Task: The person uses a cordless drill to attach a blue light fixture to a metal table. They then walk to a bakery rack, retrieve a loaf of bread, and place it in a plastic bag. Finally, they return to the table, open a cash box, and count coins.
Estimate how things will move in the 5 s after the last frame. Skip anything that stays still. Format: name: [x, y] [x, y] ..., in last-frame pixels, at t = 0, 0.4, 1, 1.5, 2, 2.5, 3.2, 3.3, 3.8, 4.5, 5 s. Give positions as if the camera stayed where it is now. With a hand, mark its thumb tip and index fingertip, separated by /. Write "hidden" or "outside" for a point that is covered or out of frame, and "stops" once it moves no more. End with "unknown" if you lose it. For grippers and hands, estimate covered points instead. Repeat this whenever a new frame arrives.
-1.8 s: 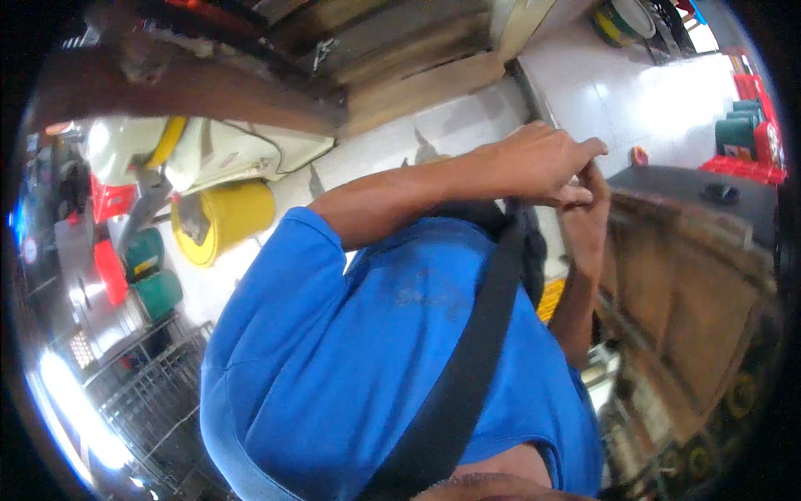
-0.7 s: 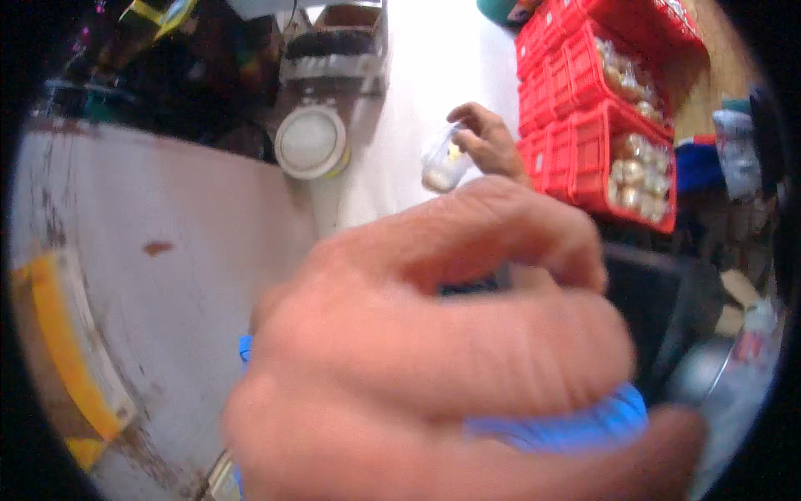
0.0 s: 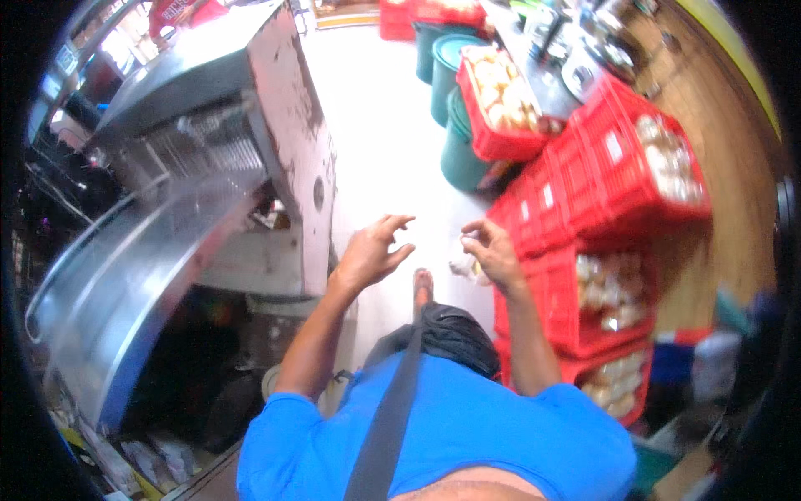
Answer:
small clear plastic bag of bread: [469, 267] [373, 92] [378, 14] outside outside outside outside outside outside outside hidden
left hand: [410, 253]/[409, 223] [388, 171]/[379, 164] [351, 59]/[342, 60] outside outside [272, 14]/[265, 19] [220, 46]/[218, 51] [214, 51]/[214, 55] [173, 56]/[171, 60] [178, 53]/[178, 56] [177, 42]/[176, 44]
right hand: [462, 244]/[462, 235] [383, 78]/[378, 77] [366, 5]/[361, 6] outside outside outside outside outside outside outside outside

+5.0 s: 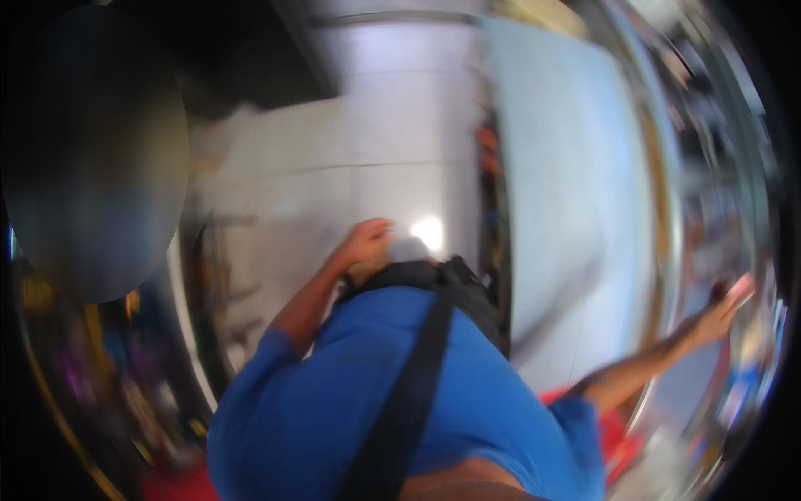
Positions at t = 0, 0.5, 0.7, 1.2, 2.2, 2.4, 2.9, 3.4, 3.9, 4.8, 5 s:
pink banknote: [741, 289] [208, 173] [190, 186] [162, 225] [115, 175] [100, 186] [85, 231] [88, 247] [87, 264] [102, 307] [104, 308]
black cash box with yellow compartments: hidden hidden hidden hidden hidden hidden [70, 267] [116, 308] [102, 306] [95, 300] [95, 300]
left hand: [392, 237]/[392, 225] [210, 168]/[222, 166] [189, 184]/[195, 182] [163, 225]/[170, 224] [117, 173]/[113, 174] [105, 180]/[103, 185] [85, 232]/[85, 247] [86, 250]/[89, 252] [88, 269]/[86, 270] [98, 308]/[103, 309] [109, 326]/[114, 334]
right hand: [716, 249]/[706, 240] [218, 171]/[227, 175] [189, 181]/[197, 180] [153, 212]/[161, 214] [107, 174]/[109, 178] [97, 182]/[95, 187] [80, 237]/[83, 245] [121, 296]/[122, 290] [96, 329]/[98, 324] [100, 320]/[105, 323] [100, 306]/[104, 305]

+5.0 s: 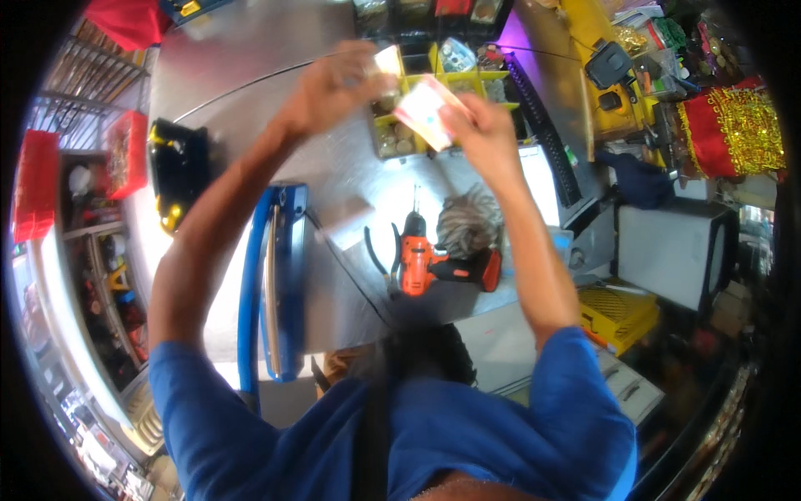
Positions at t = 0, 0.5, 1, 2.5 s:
pink banknote: [429, 110] [544, 93] [512, 91] [507, 124]
black cash box with yellow compartments: [444, 78] [435, 91] [445, 74] [450, 94]
left hand: [372, 69]/[361, 54] outside [390, 118]/[414, 71] [370, 42]/[383, 35]
right hand: [442, 114]/[444, 118] [561, 92]/[545, 89] [527, 94]/[515, 89] [511, 121]/[502, 118]

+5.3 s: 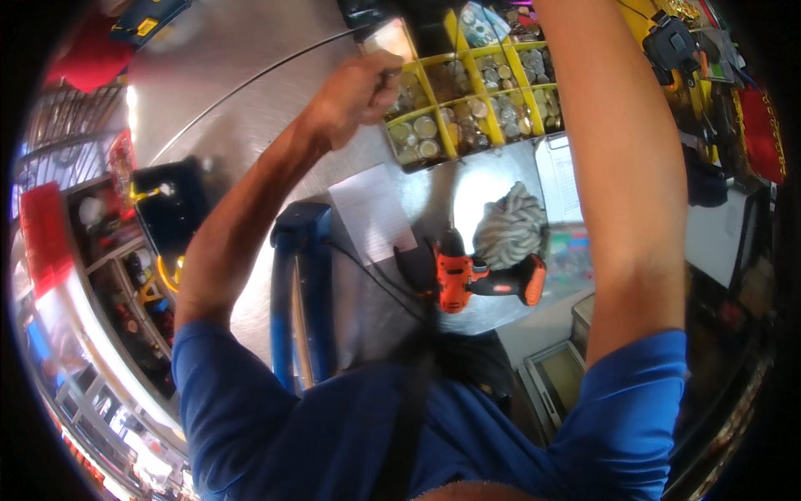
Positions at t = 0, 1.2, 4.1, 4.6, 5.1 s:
black cash box with yellow compartments: [469, 90] [473, 71] hidden [473, 65] [446, 82]
handful of coins: hidden [373, 127] hidden hidden [297, 221]
left hand: [396, 65]/[387, 90] [292, 63]/[427, 45] [558, 93]/[557, 91] [504, 99]/[508, 113] [289, 205]/[298, 206]

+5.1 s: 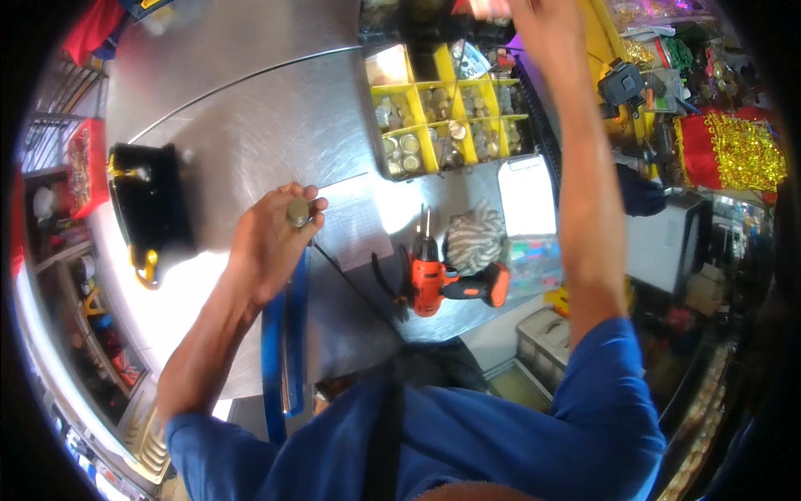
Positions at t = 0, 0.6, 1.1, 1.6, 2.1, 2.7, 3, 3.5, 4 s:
pink banknote: [491, 9] [483, 68] [429, 66] hidden hidden hidden hidden hidden hidden
black cash box with yellow compartments: [448, 106] [451, 106] [440, 97] [464, 82] hidden hidden hidden hidden hidden
handful of coins: [299, 212] [264, 253] [213, 339] [189, 390] [244, 488] outside [175, 491] [121, 457] hidden
left hand: [293, 195]/[302, 197] [252, 224]/[267, 233] [176, 324]/[190, 325] [168, 391]/[164, 359] [217, 499]/[210, 468] outside [170, 493]/[156, 480] [120, 457]/[111, 453] [78, 415]/[81, 416]
right hand: outside [493, 78]/[501, 82] outside outside [289, 468]/[251, 470] outside [149, 499]/[143, 495] [115, 459]/[112, 459] [80, 408]/[84, 414]

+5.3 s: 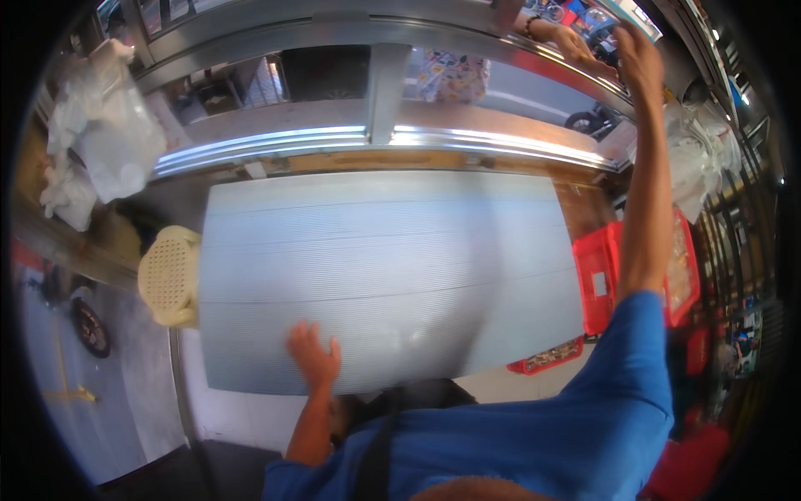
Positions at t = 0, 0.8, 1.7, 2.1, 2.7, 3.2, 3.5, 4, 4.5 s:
left hand: [329, 341]/[311, 327] [284, 23]/outside [395, 16]/outside [433, 28]/outside [457, 385]/[468, 380] outside outside outside outside
right hand: [612, 33]/[611, 26] [427, 414]/[430, 412] [423, 436]/[428, 433] [402, 462]/[403, 461] [365, 488]/[363, 486] outside outside outside outside

